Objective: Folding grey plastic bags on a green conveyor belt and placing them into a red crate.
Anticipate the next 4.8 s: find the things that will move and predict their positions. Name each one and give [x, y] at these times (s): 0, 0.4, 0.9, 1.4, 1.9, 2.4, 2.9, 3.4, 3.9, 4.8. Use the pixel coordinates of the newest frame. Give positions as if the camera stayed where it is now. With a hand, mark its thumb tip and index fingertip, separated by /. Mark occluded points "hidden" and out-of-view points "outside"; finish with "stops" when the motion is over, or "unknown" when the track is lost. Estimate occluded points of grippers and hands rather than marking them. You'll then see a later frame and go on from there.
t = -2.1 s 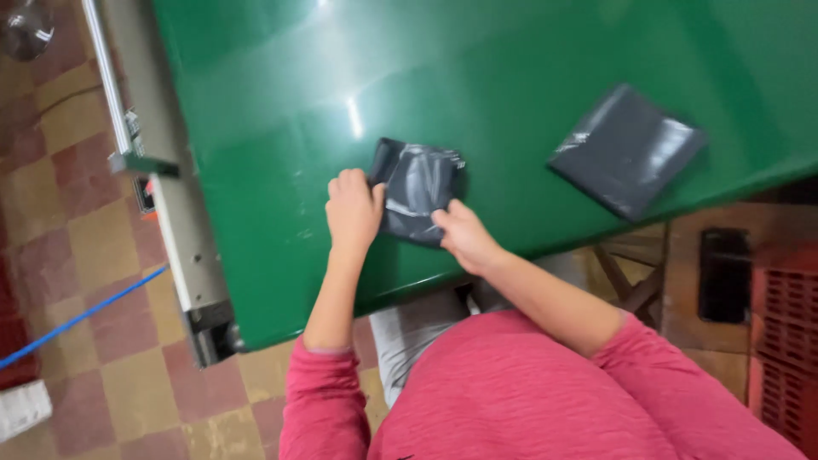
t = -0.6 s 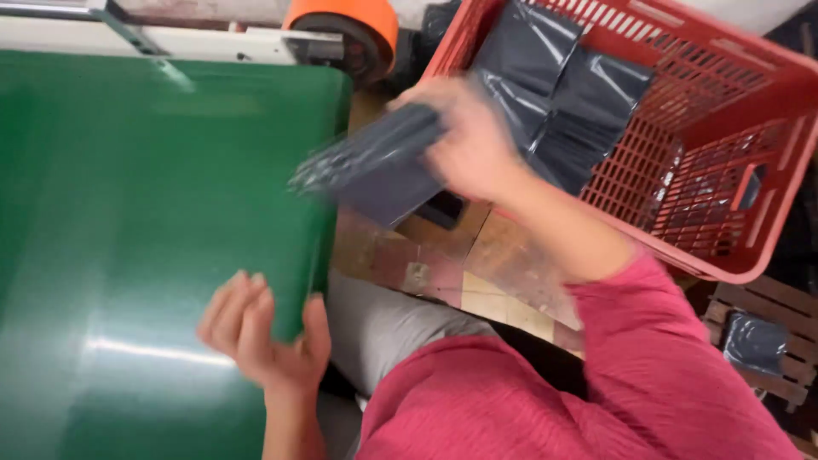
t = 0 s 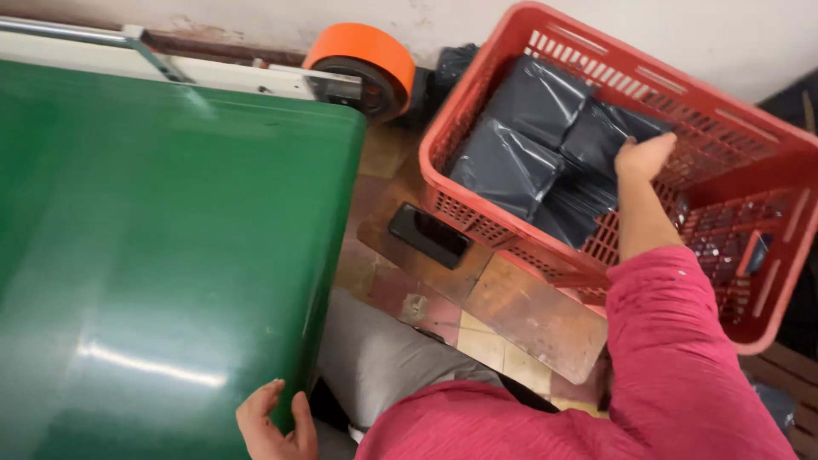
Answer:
grey plastic bag: [611, 138] hidden hidden hidden [515, 159] hidden hidden hidden hidden hidden
grey plastic bag: hidden hidden outside outside outside [223, 347] [251, 294] [222, 305] [208, 329] [257, 326]
left hand: [301, 393]/[276, 383] [303, 394]/[272, 384] [285, 452]/[259, 447] [307, 440]/[262, 430] [324, 375]/[271, 350] [235, 455]/[219, 446] [113, 355]/[110, 362] [118, 368]/[152, 338] [165, 420]/[137, 412] [221, 342]/[217, 352]
right hand: [629, 133]/[668, 128] [456, 179]/[456, 168] [321, 310]/[307, 298] [351, 294]/[335, 282] [360, 300]/[350, 292] [343, 241]/[318, 213] [193, 220]/[183, 207] [169, 250]/[152, 244] [271, 298]/[256, 300] [287, 329]/[283, 310]

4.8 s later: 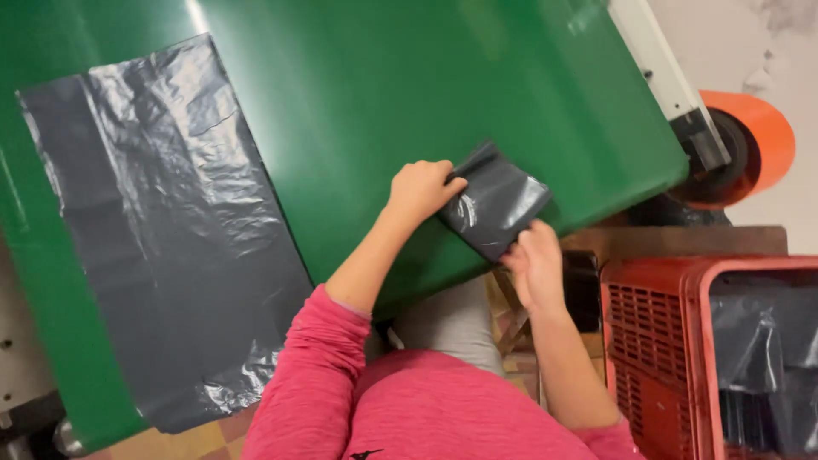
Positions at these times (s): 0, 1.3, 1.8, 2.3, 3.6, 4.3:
grey plastic bag: [495, 202] [440, 266] stops
grey plastic bag: [166, 236] [121, 348] [223, 263] [204, 257] [299, 263] [484, 206]
left hand: [463, 182]/[443, 183] outside [101, 227]/[94, 217] [105, 246]/[160, 237] [242, 253]/[250, 268] [439, 192]/[426, 180]
right hand: [521, 231]/[528, 216] [306, 412]/[276, 413] [252, 182]/[251, 171] [226, 196]/[215, 186] [323, 279]/[310, 268] [502, 217]/[542, 191]

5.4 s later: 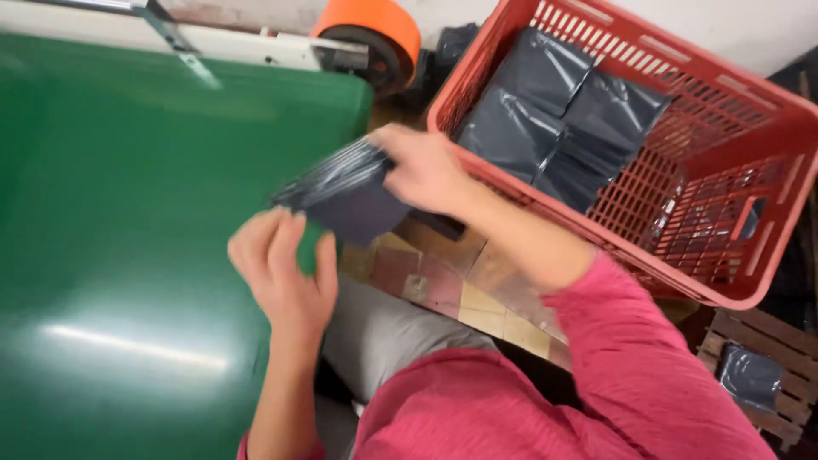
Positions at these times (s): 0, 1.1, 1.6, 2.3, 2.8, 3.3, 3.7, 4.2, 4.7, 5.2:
grey plastic bag: [343, 183] hidden hidden [540, 34] hidden hidden hidden hidden hidden hidden
grey plastic bag: hidden outside outside [192, 209] [231, 264] [282, 243] [241, 248] [236, 259] [244, 260] [258, 245]
left hand: [319, 236]/[294, 221] [340, 339]/[315, 335] [341, 353]/[313, 347] [345, 292]/[320, 266] [293, 349]/[283, 339] [195, 291]/[193, 297] [192, 298]/[212, 268] [230, 334]/[213, 332] [319, 306]/[313, 310] [255, 255]/[254, 271]
right hand: [399, 159]/[386, 125] [484, 19]/[487, 5] [360, 245]/[350, 244] [382, 234]/[363, 217] [384, 152]/[370, 129] [251, 173]/[215, 144] [208, 178]/[184, 171] [313, 189]/[298, 194] [335, 307]/[304, 304] [322, 219]/[313, 214]

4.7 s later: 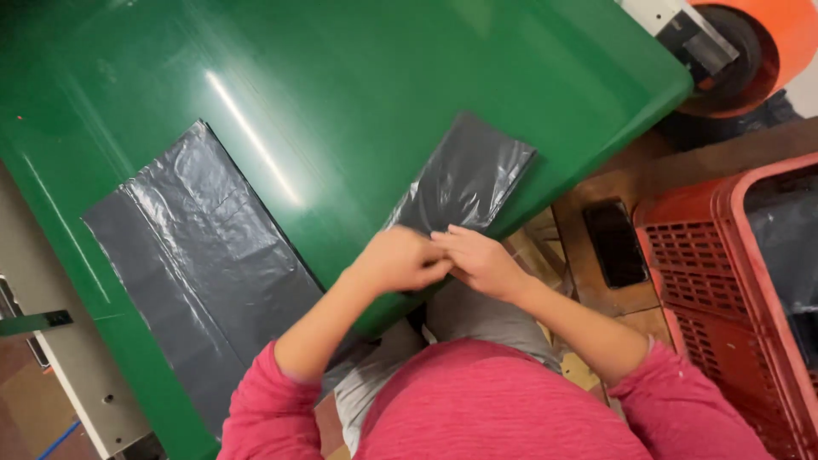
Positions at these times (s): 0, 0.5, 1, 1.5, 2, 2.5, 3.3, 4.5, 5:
grey plastic bag: [458, 189] [461, 180] [422, 199] [374, 336] stops
grey plastic bag: [204, 275] [204, 275] [204, 275] [175, 294] [157, 382] [243, 308] [201, 332] [206, 299] [248, 327]
left hand: [443, 259]/[432, 255] [429, 174]/[414, 183] [311, 241]/[309, 232] [132, 430]/[160, 410] outside [148, 334]/[127, 323] [43, 375]/[128, 327] [195, 411]/[170, 410] [210, 347]/[230, 351]
right hand: [450, 269]/[434, 247] [505, 197]/[499, 185] [404, 212]/[402, 176] [282, 360]/[246, 361] [312, 364]/[294, 366] [264, 221]/[268, 214] [230, 297]/[213, 296] [201, 373]/[175, 362] [276, 387]/[254, 384]

